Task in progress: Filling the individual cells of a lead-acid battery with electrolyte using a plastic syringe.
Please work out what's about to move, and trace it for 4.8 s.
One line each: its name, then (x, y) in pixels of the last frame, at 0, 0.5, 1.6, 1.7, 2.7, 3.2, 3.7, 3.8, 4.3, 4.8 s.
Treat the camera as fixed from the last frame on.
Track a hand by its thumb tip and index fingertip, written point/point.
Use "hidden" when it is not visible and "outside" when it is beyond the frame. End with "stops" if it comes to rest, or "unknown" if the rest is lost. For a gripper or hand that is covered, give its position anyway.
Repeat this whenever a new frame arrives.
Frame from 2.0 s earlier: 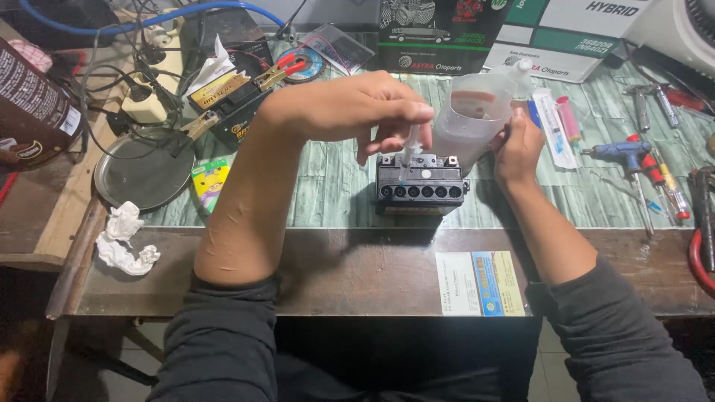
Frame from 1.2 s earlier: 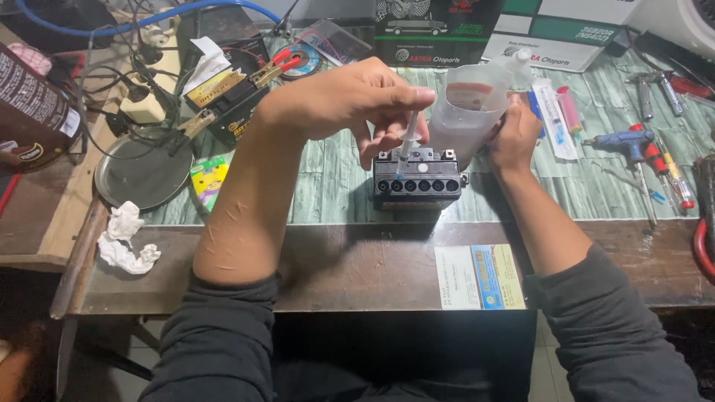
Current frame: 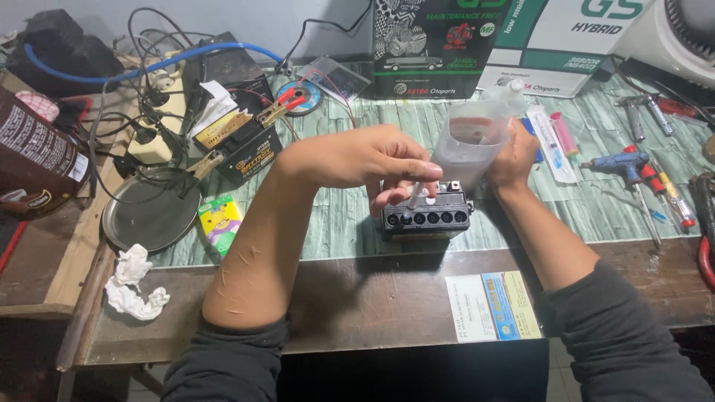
clear plastic syringe with blue needle hub: (417, 193) (415, 194) (411, 189) (411, 190) (428, 187) (454, 183) (454, 182) (453, 184) (455, 195) (454, 196)
left hand: (440, 174)/(430, 202) (439, 176)/(432, 204) (435, 168)/(426, 190) (436, 170)/(427, 191) (447, 162)/(449, 185) (469, 157)/(473, 180) (470, 154)/(472, 178) (473, 158)/(469, 182) (481, 178)/(464, 194) (479, 178)/(468, 194)
right hand: (510, 123)/(493, 141) (504, 126)/(488, 143) (519, 128)/(502, 151) (525, 124)/(504, 145) (518, 124)/(504, 149) (513, 126)/(503, 150) stops

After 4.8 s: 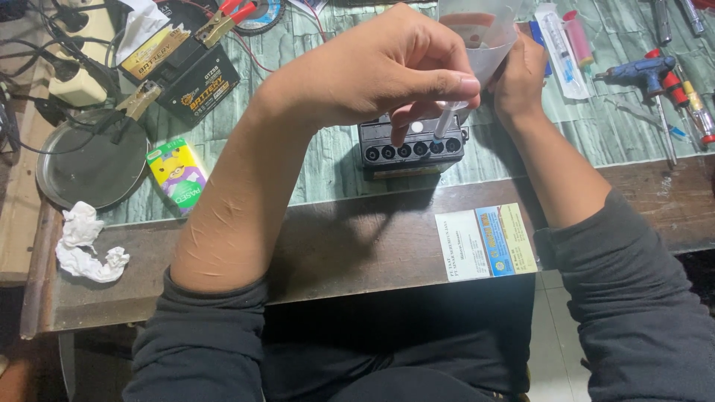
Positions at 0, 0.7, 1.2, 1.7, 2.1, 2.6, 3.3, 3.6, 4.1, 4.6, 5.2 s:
clear plastic syringe with blue needle hub: (446, 117) outside outside outside outside outside (485, 8) (486, 7) (491, 6) (495, 7) (501, 6)
left hand: (480, 89)/(464, 114) outside outside outside outside (494, 17)/(487, 5) (507, 18)/(489, 17) (504, 21)/(492, 15) (510, 22)/(495, 16) (508, 24)/(493, 16) (512, 20)/(494, 20)
right hand: (515, 26)/(496, 64) outside outside outside outside (489, 7)/(545, 10) (478, 27)/(542, 13) (473, 18)/(551, 11) (471, 22)/(547, 5) (477, 29)/(538, 3) (501, 20)/(527, 8)

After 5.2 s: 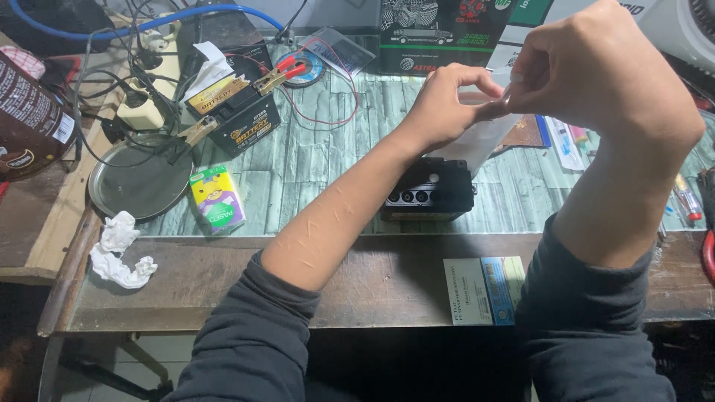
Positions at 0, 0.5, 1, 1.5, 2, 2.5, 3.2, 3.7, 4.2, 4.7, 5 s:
clear plastic syringe with blue needle hub: (506, 93) (507, 94) (507, 94) (524, 65) (522, 57) (510, 45) (530, 46) (637, 110) (611, 117) (596, 126) (623, 105)
left hand: (515, 104)/(500, 101) (513, 110)/(499, 104) (514, 108)/(500, 104) (535, 92)/(521, 84) (533, 69)/(517, 70) (518, 58)/(515, 41) (545, 54)/(516, 64) (425, 66)/(430, 61) (384, 203)/(383, 149) (392, 220)/(401, 158) (379, 214)/(399, 158)
right hand: (506, 103)/(527, 97) (519, 96)/(528, 90) (534, 88)/(535, 89) (513, 64)/(542, 61) outside/(552, 41) outside/(551, 43) (544, 45)/(489, 82) (670, 98)/(612, 133) (623, 124)/(617, 122) (677, 140)/(579, 157) (690, 107)/(598, 146)

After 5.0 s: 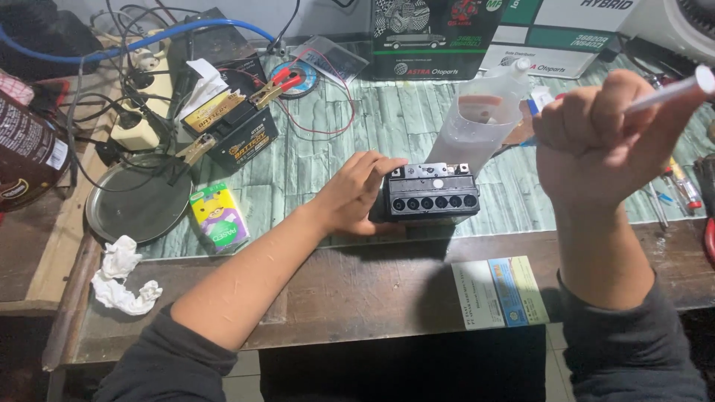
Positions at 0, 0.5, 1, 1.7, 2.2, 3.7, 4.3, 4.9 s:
clear plastic syringe with blue needle hub: (631, 107) (633, 154) (596, 167) (574, 179) (527, 178) (547, 162) stops
left hand: (384, 222)/(402, 166) (401, 230)/(401, 165) (402, 237)/(401, 167) (396, 230)/(400, 170) (399, 234)/(399, 168) stops
right hand: (703, 109)/(606, 148) outside/(626, 175) (676, 160)/(587, 188) (645, 165)/(567, 195) (566, 160)/(531, 202) (578, 146)/(540, 179) (569, 150)/(543, 184) (562, 152)/(541, 186)

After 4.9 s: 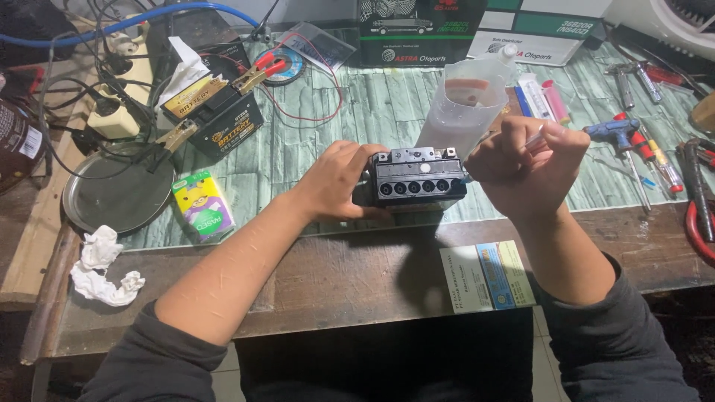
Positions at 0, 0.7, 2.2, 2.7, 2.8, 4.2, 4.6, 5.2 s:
clear plastic syringe with blue needle hub: (531, 143) (524, 145) (502, 141) (502, 131) (508, 133) (482, 127) (505, 127) (499, 134)
left hand: (388, 218)/(386, 153) (387, 217)/(385, 153) (383, 208)/(379, 143) (366, 189)/(365, 138) (362, 183)/(360, 136) (373, 190)/(377, 147) (372, 177)/(374, 139) (386, 204)/(381, 144)
right hand: (546, 128)/(525, 164) (539, 130)/(521, 168) (512, 134)/(503, 171) (514, 120)/(502, 164) (521, 119)/(507, 164) (498, 118)/(484, 158) (520, 120)/(493, 166) (513, 126)/(490, 170)

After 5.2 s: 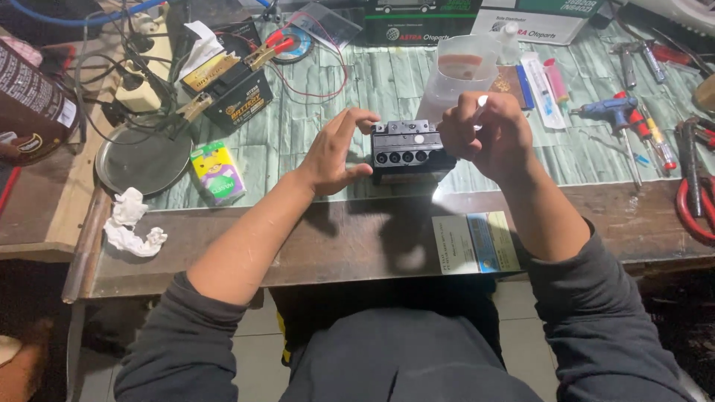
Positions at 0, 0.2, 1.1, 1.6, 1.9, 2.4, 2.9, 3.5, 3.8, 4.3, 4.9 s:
clear plastic syringe with blue needle hub: (479, 109) (474, 106) (481, 119) (483, 123) (484, 119) (478, 118) (480, 118) (485, 117) (485, 116) (478, 118) (486, 119)
left hand: (379, 175)/(378, 121) (397, 188)/(386, 126) (396, 180)/(387, 119) (396, 182)/(384, 123) stops

